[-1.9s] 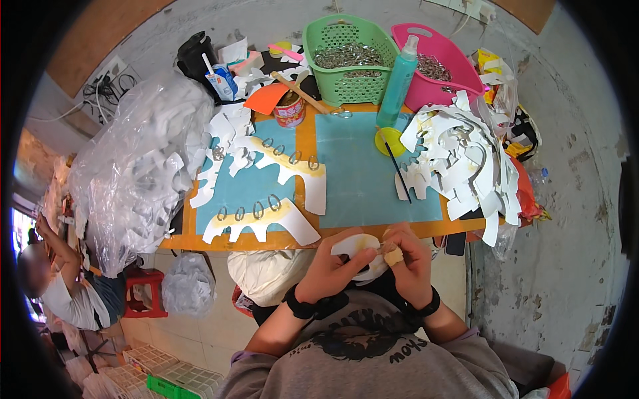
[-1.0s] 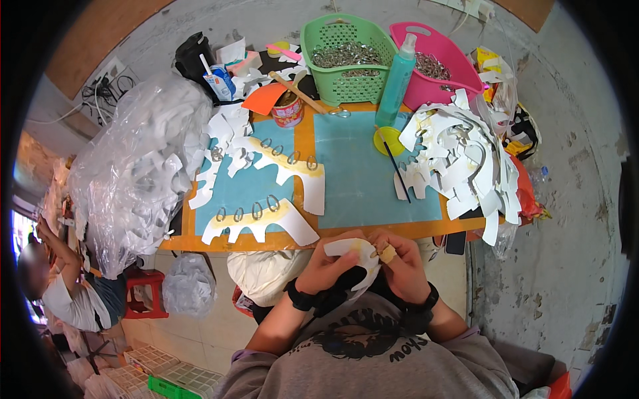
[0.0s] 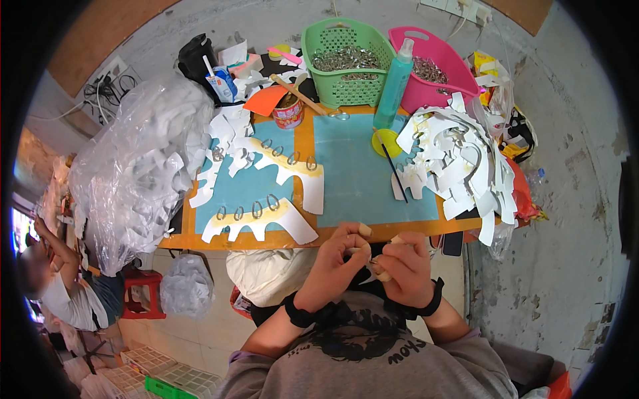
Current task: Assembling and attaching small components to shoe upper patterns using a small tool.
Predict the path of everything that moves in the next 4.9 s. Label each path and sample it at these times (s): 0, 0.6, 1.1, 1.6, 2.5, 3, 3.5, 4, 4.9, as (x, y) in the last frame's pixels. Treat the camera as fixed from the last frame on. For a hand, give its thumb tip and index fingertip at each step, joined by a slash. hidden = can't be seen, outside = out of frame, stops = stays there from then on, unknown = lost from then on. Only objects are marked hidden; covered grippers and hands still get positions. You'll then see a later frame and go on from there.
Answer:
white shoe upper piece with metal loops: (367, 261) (369, 250) (355, 236) (355, 232) (356, 240) (351, 245) (395, 217) (401, 211) (381, 209)
left hand: (367, 251)/(368, 256) (367, 254)/(371, 248) (336, 230)/(346, 227) (362, 246)/(362, 233) (365, 259)/(364, 247) (355, 265)/(356, 243) (262, 225)/(307, 203) (113, 244)/(113, 209) (72, 264)/(75, 241)
right hand: (380, 265)/(380, 258) (393, 252)/(389, 246) (403, 240)/(395, 226) (384, 252)/(381, 244) (375, 262)/(375, 259) (373, 255)/(368, 251) (409, 236)/(407, 226) (421, 227)/(418, 214) (399, 221)/(398, 214)

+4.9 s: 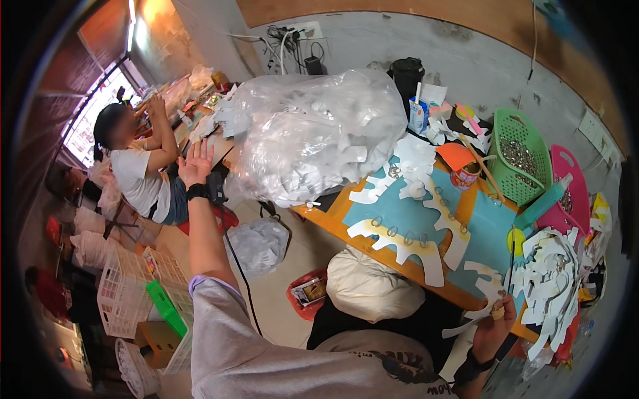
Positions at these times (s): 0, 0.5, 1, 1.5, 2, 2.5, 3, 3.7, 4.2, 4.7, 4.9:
white shoe upper piece with metal loops: (490, 289) (487, 291) (485, 289) (486, 289) (490, 290) (507, 292) (499, 279) (451, 253) (460, 246) (451, 244) (446, 242)
left hand: (176, 156)/(192, 141) (203, 142)/(208, 138) (190, 159)/(197, 155) (193, 157)/(214, 148) (209, 137)/(231, 127) (213, 125)/(230, 112) (216, 118)/(227, 110) (432, 275)/(437, 257) (459, 230)/(458, 233) (440, 232)/(445, 230) (436, 229)/(443, 225)
right hand: (497, 304)/(498, 299) (496, 304)/(496, 297) (496, 302)/(494, 297) (495, 302)/(494, 296) (498, 305)/(498, 299) (511, 306)/(510, 306) (508, 290)/(507, 290) (461, 267)/(463, 262) (508, 259)/(473, 240) (509, 252)/(481, 237) (507, 246)/(480, 230)

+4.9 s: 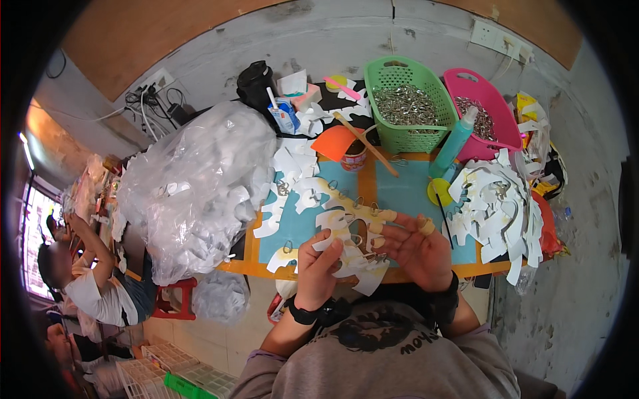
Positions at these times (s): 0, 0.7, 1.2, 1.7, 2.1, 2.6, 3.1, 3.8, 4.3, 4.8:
white shoe upper piece with metal loops: (354, 245) (353, 243) (346, 258) (353, 255) (359, 251) (363, 265) (369, 260) (369, 261) (386, 262) (375, 247)
left hand: (338, 239)/(344, 230) (352, 240)/(358, 246) (352, 269)/(360, 232) (364, 259)/(366, 245) (361, 250)/(365, 238) (376, 270)/(374, 255) (358, 245)/(367, 236) (369, 259)/(373, 243) (379, 243)/(381, 237) (380, 236)/(385, 238)
right hand: (425, 214)/(387, 214) (379, 254)/(371, 242) (380, 264)/(379, 253) (384, 266)/(380, 254) (384, 262)/(380, 251) (396, 263)/(393, 253) (397, 267)/(394, 254) (391, 266)/(389, 255) (401, 250)/(399, 246) (392, 252)/(392, 247)

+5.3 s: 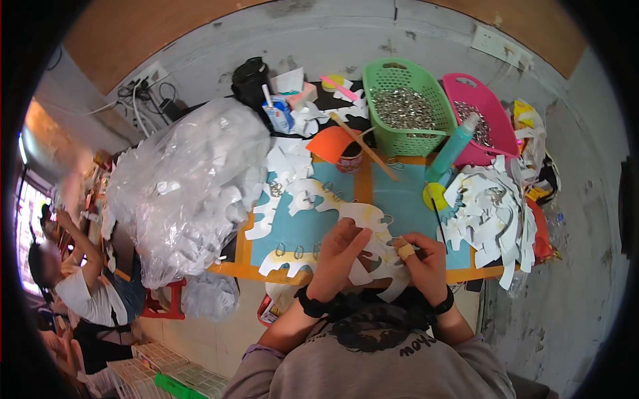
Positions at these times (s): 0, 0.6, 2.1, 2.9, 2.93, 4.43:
white shoe upper piece with metal loops: (379, 245) (401, 251) (399, 228) (378, 261) (379, 262) hidden
white shoe upper piece with metal loops: (334, 200) (334, 200) (334, 200) (334, 200) (334, 200) (349, 211)
left hand: (366, 230)/(369, 228) (393, 250)/(390, 247) (406, 289)/(409, 268) (337, 237)/(345, 229) (336, 237)/(345, 229) outside
right hand: (399, 247)/(393, 240) (420, 237)/(405, 232) (433, 262)/(431, 246) (426, 257)/(412, 235) (427, 258)/(413, 236) (394, 242)/(386, 230)

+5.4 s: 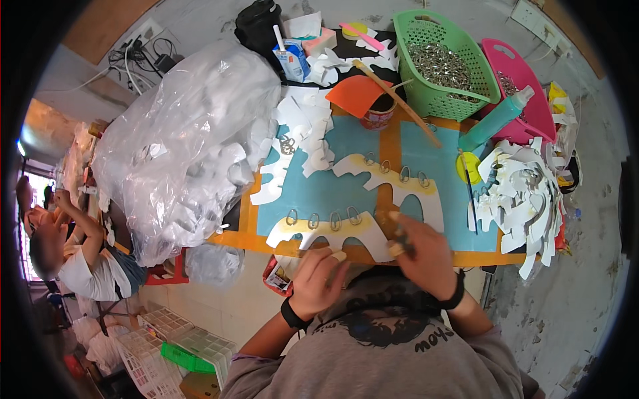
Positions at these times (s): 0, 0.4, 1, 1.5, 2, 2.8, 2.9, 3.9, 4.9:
white shoe upper piece with metal loops: (334, 230) (314, 234) (307, 247) (322, 239) (320, 232) (309, 222) (309, 222) (330, 225) (326, 213)
left hand: (345, 265)/(341, 258) (357, 256)/(364, 247) (346, 246)/(351, 242) (346, 240)/(346, 236) (353, 244)/(348, 237) (359, 234)/(365, 215) (359, 234)/(366, 216) (357, 268)/(358, 245) (355, 267)/(358, 245)
right hand: (403, 242)/(403, 218) (375, 239)/(374, 219) (370, 259)/(367, 239) (369, 240)/(367, 229) (365, 234)/(363, 226) (380, 245)/(375, 236) (381, 246)/(375, 237) (391, 252)/(376, 239) (387, 252)/(378, 239)

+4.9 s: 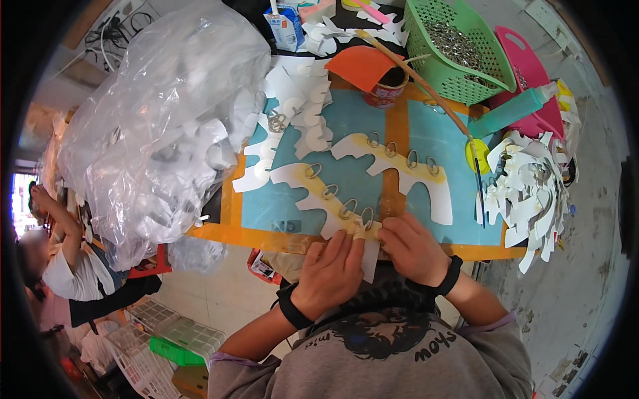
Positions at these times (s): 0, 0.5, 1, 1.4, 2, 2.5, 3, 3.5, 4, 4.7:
left hand: (354, 261)/(357, 237) (355, 255)/(356, 234) (369, 234)/(365, 224) (356, 232)/(354, 229) (364, 239)/(363, 227) (360, 237)/(354, 234) (359, 241)/(353, 232) (359, 232)/(359, 229) (359, 236)/(357, 231) (353, 247)/(357, 242)
right hand: (389, 245)/(381, 231) (378, 239)/(371, 226) (392, 237)/(388, 216) (383, 236)/(374, 220) (387, 243)/(378, 228) (388, 229)/(383, 213) (375, 232)/(375, 220) (374, 233)/(375, 222) (384, 240)/(378, 223) (387, 247)/(377, 233)

